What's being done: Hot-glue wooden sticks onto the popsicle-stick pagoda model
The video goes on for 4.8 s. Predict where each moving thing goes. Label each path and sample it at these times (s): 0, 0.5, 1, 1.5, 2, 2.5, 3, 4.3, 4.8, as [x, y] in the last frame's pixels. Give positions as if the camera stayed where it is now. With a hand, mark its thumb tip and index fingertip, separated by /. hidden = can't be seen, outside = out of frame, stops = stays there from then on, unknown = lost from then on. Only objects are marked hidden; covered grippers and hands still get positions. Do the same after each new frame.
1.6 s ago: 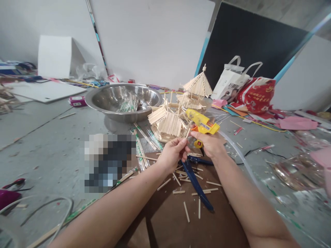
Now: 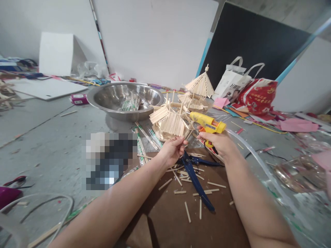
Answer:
yellow hot glue gun: [207, 123] [209, 126] [208, 127] [205, 128] [206, 129] [206, 129] [206, 130] [210, 130] [209, 129]
right hand: [199, 133]/[199, 128] [204, 134]/[203, 134] [203, 134]/[206, 138] [201, 134]/[204, 138] [200, 134]/[204, 135] [200, 134]/[204, 134] [200, 136]/[205, 135] [204, 137]/[207, 136] [204, 135]/[205, 133]

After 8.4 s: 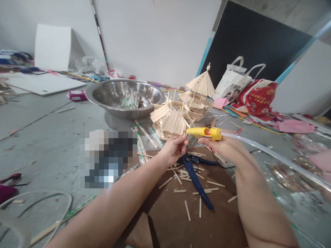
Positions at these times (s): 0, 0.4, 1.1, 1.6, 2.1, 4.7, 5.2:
yellow hot glue gun: [204, 133] [204, 133] [206, 130] [207, 128] [212, 125] hidden hidden
short wooden stick: [187, 137] [187, 137] [188, 135] [189, 134] [191, 134] hidden [170, 156]
left hand: [187, 136]/[185, 140] [187, 136]/[185, 139] [186, 135]/[184, 139] [187, 136]/[184, 139] [189, 139]/[188, 139] [158, 172]/[155, 173] [169, 161]/[169, 162]
right hand: [199, 140]/[203, 138] [199, 141]/[203, 138] [201, 136]/[204, 134] [202, 133]/[206, 133] [206, 131]/[210, 131] unknown

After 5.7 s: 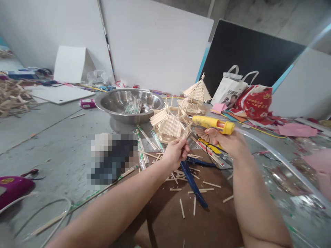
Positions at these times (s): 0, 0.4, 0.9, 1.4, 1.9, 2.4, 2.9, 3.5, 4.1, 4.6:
yellow hot glue gun: hidden [210, 125] [209, 125] [209, 125] [207, 126] [207, 126] [208, 127] [207, 127] [206, 128] [202, 130]
left hand: [186, 136]/[186, 143] [185, 139]/[182, 142] [184, 140]/[181, 143] [184, 139]/[180, 143] [184, 139]/[181, 142] [183, 137]/[180, 142] [183, 138]/[179, 142] [183, 139]/[179, 142] [183, 139]/[180, 142] [185, 145]/[181, 146]

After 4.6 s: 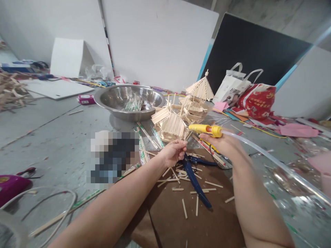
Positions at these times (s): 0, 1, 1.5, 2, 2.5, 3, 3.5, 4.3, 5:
left hand: [188, 144]/[183, 145] [188, 144]/[184, 145] [189, 144]/[184, 146] [189, 143]/[184, 145] [189, 141]/[186, 142] [187, 139]/[184, 141] stops

